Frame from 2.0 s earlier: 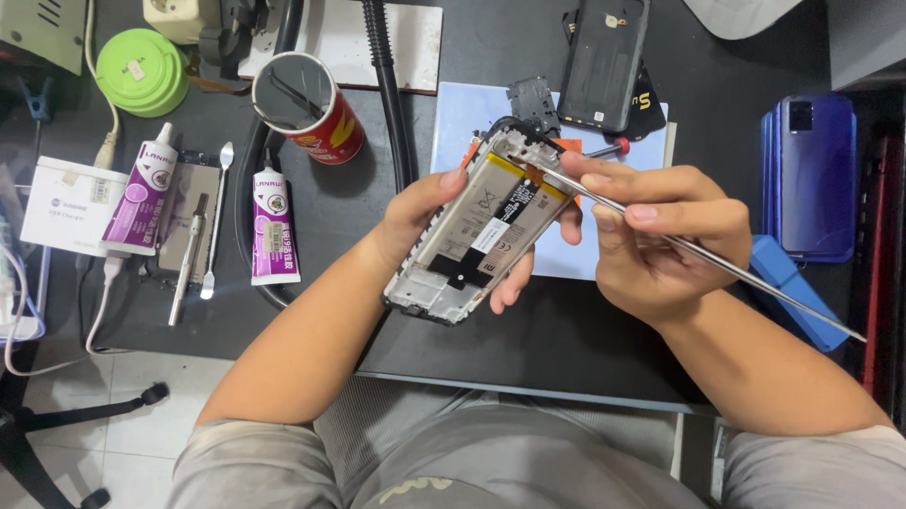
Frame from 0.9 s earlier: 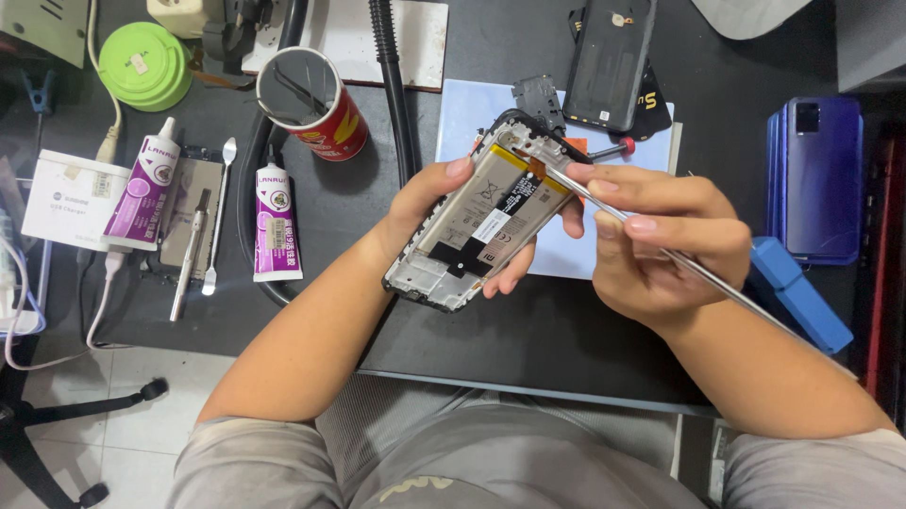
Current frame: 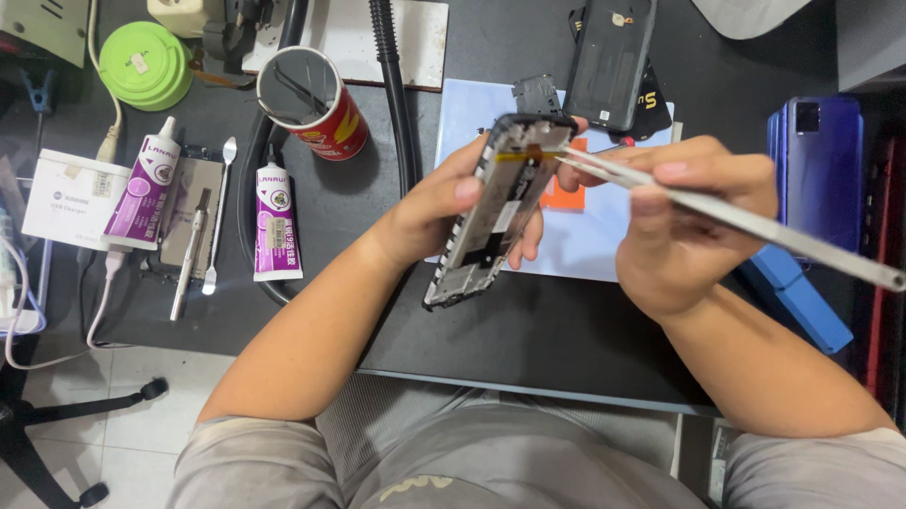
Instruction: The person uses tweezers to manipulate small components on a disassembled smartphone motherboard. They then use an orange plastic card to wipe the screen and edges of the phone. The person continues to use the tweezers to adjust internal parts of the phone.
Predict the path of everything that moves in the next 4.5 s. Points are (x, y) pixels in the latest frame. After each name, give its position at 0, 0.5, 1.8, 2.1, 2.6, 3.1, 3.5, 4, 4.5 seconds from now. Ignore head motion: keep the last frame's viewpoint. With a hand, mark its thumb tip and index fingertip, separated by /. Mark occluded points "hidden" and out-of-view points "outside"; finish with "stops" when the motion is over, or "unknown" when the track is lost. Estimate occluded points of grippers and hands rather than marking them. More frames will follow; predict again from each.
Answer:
disassembled black smartphone: (498, 209) (474, 171) (459, 151) (458, 151) (454, 178) (461, 196) (467, 207) (479, 214) (488, 224)
long metal tweezers: (722, 213) (751, 188) (608, 181) (619, 175) (558, 142) (539, 159) (544, 166) (548, 193) (553, 193)
left hand: (465, 187)/(563, 133) (431, 135)/(532, 84) (438, 98)/(502, 74) (436, 101)/(497, 76) (445, 129)/(514, 107) (460, 164)/(527, 128) (467, 174)/(529, 148) (499, 221)/(519, 140) (517, 241)/(520, 152)
right hand: (640, 193)/(672, 167) (714, 186)/(655, 132) (561, 248)/(558, 107) (623, 138)/(579, 74) (565, 147)/(557, 153) (543, 176)/(546, 169) (538, 185)/(537, 175) (531, 199)/(536, 189) (542, 200)/(555, 194)

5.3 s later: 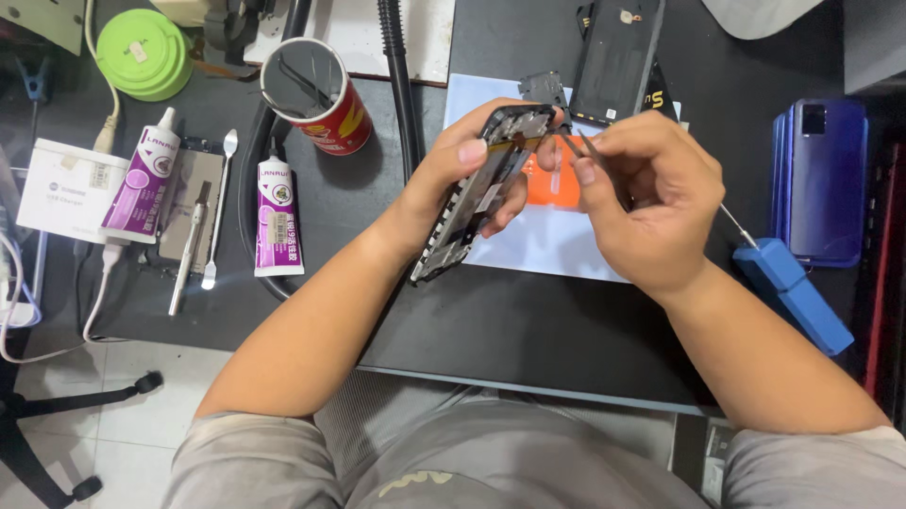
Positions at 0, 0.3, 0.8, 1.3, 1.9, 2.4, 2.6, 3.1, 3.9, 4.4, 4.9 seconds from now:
disassembled black smartphone: (481, 189) (481, 201) (476, 209) (493, 208) (496, 207) (494, 209) (494, 208) (492, 214) stops
long metal tweezers: (595, 156) (579, 187) (560, 179) (594, 213) (596, 219) (593, 223) (594, 224) (591, 227) (589, 229) (590, 232) hidden
left hand: (479, 145)/(552, 120) (492, 168)/(550, 121) (495, 180)/(537, 124) (524, 222)/(537, 162) (539, 225)/(544, 166) (537, 228)/(543, 169) (538, 228)/(544, 169) (535, 236)/(543, 175) (532, 241)/(541, 177) (530, 247)/(541, 177) (531, 257)/(525, 168)
right hand: (582, 160)/(594, 149) (557, 180)/(564, 172) (554, 182)/(565, 177) (554, 183)/(570, 179) (557, 190)/(572, 182) (552, 192)/(568, 185) (554, 193)/(570, 186) (550, 198)/(566, 191) (549, 198)/(565, 194) (553, 200)/(566, 197) (556, 205)/(567, 201)

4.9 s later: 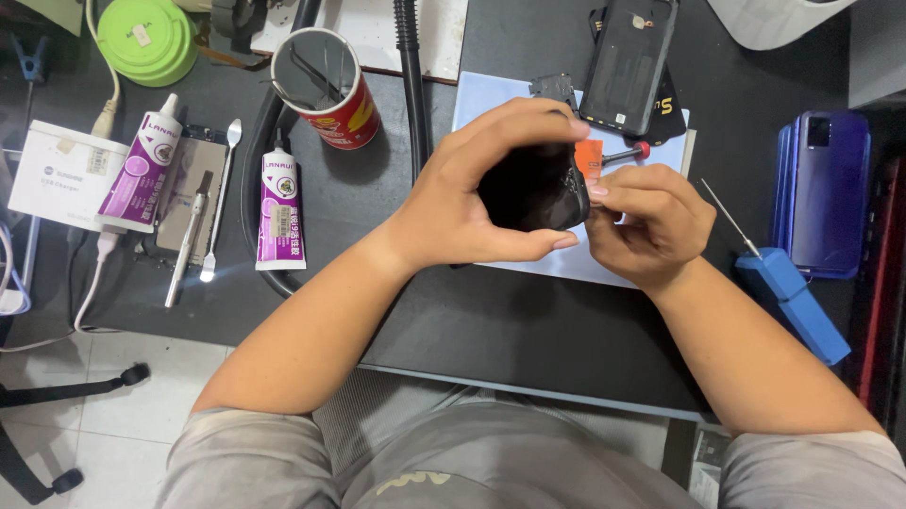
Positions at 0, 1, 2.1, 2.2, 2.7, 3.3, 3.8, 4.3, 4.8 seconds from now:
disassembled black smartphone: (527, 195) (529, 187) (465, 136) (460, 133) (455, 132) (463, 140) (477, 153) (507, 197) (510, 203)
long metal tweezers: hidden hidden (498, 246) (497, 248) (507, 243) (542, 241) stops
orange plastic card: (587, 156) (587, 156) (587, 156) (587, 156) (587, 156) (543, 172) (684, 62) (744, 97) (678, 192)
left hand: (565, 238)/(568, 136) (562, 247)/(567, 114) (464, 71)/(468, 33) (463, 65)/(473, 44) (443, 50)/(474, 67) (472, 94)/(479, 60) (513, 133)/(512, 87) (553, 194)/(567, 155) (553, 194)/(568, 155)
right hand: (586, 187)/(601, 182) (576, 208)/(588, 202) (512, 250)/(502, 238) (510, 256)/(501, 243) (509, 239)/(510, 227) (547, 205)/(553, 127) (657, 89)/(686, 51) (606, 164)/(633, 135) (595, 161)/(619, 152)

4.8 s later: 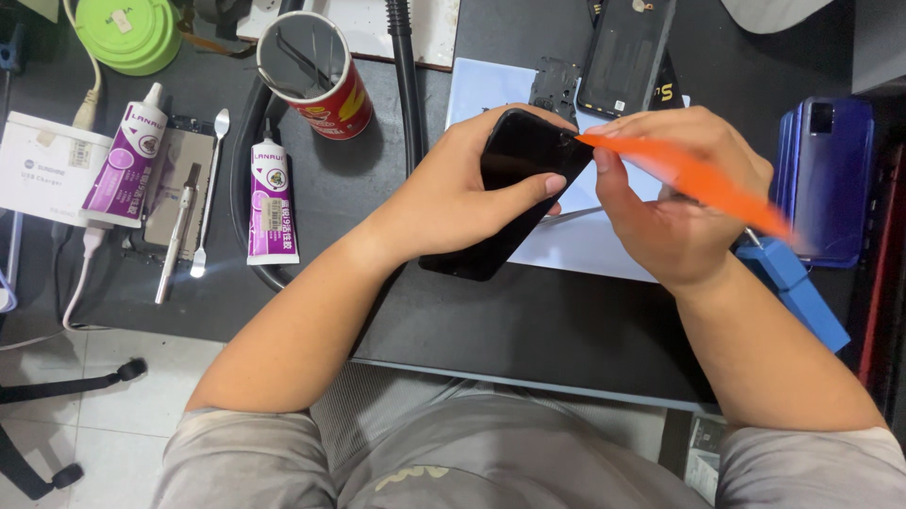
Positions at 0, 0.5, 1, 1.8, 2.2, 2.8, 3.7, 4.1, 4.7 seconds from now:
disassembled black smartphone: (510, 192) (508, 186) (512, 191) (481, 153) (486, 158) (484, 157) (484, 161) stops
orange plastic card: (691, 178) (577, 246) (578, 252) (710, 127) (690, 146) (682, 162) (661, 180) (656, 186) (669, 193)
left hand: (556, 182)/(571, 141) (554, 181)/(574, 136) (557, 187)/(575, 144) (499, 99)/(513, 92) (505, 111)/(516, 104) (505, 118)/(516, 112) (501, 121)/(513, 113) (500, 126)/(507, 113) (505, 123)/(509, 106)
right hand: (600, 146)/(626, 136) (559, 189)/(601, 178) (561, 189)/(608, 185) (583, 170)/(595, 149) (565, 183)/(572, 175) (561, 182)/(568, 171) (556, 183)/(567, 176) (554, 183)/(569, 176) (563, 179)/(577, 173)

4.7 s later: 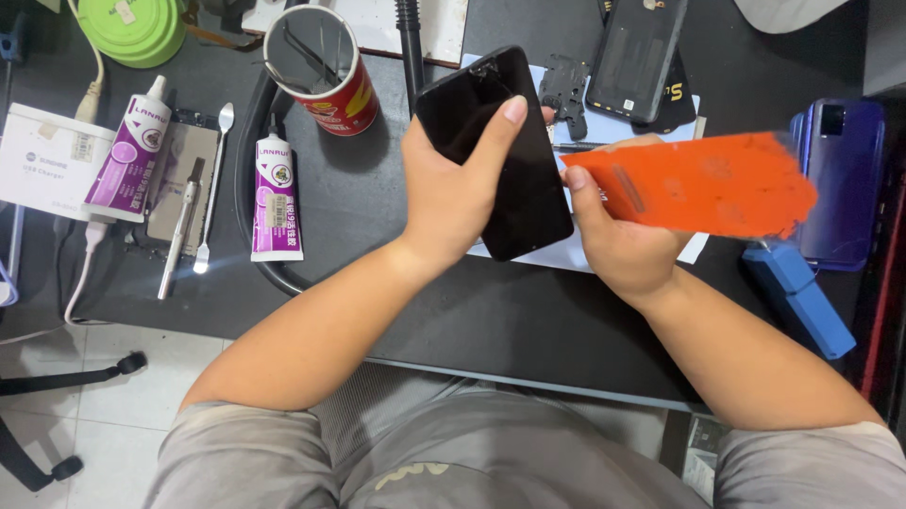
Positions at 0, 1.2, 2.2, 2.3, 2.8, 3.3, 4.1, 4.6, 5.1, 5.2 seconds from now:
disassembled black smartphone: (500, 153) (560, 147) (470, 100) (472, 106) (493, 127) (487, 124) (486, 129) stops
orange plastic card: (691, 184) (777, 61) (744, 129) (731, 128) (707, 157) (697, 149) (684, 157) stops
left hand: (517, 106)/(522, 89) (489, 72)/(559, 87) (472, 75)/(505, 63) (494, 86)/(521, 81) (528, 111)/(542, 107) (531, 113)/(539, 105) (527, 120)/(531, 108) stops
right hand: (576, 169)/(592, 162) (657, 105)/(664, 72) (647, 141)/(633, 127) (616, 150)/(616, 139) (581, 179)/(620, 146) (575, 172)/(601, 154) (569, 168)/(585, 159) stops

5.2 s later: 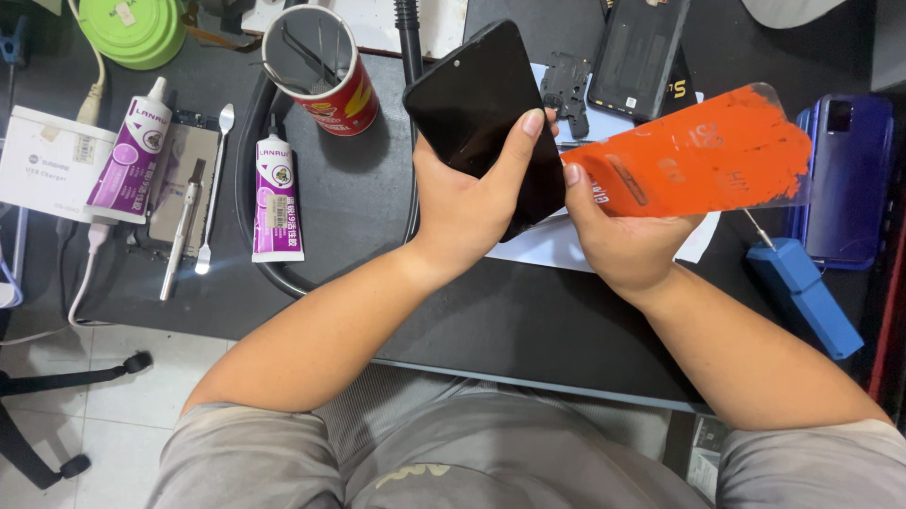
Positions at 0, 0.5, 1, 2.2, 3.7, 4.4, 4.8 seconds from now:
disassembled black smartphone: (491, 129) (485, 127) (469, 119) (488, 134) (484, 144) (480, 151) (479, 160)
orange plastic card: (689, 156) (718, 160) (683, 126) (668, 141) (634, 187) (575, 222) (591, 225)
left hand: (532, 121)/(537, 107) (515, 105)/(525, 101) (482, 81)/(499, 81) (522, 115)/(519, 104) (517, 127)/(515, 111) (512, 136)/(508, 120) (514, 145)/(502, 124)
right hand: (572, 166)/(587, 158) (597, 169)/(607, 149) (618, 138)/(607, 122) (567, 156)/(584, 136) (552, 158)/(561, 146) (543, 172)/(567, 178) (545, 175)/(566, 185)

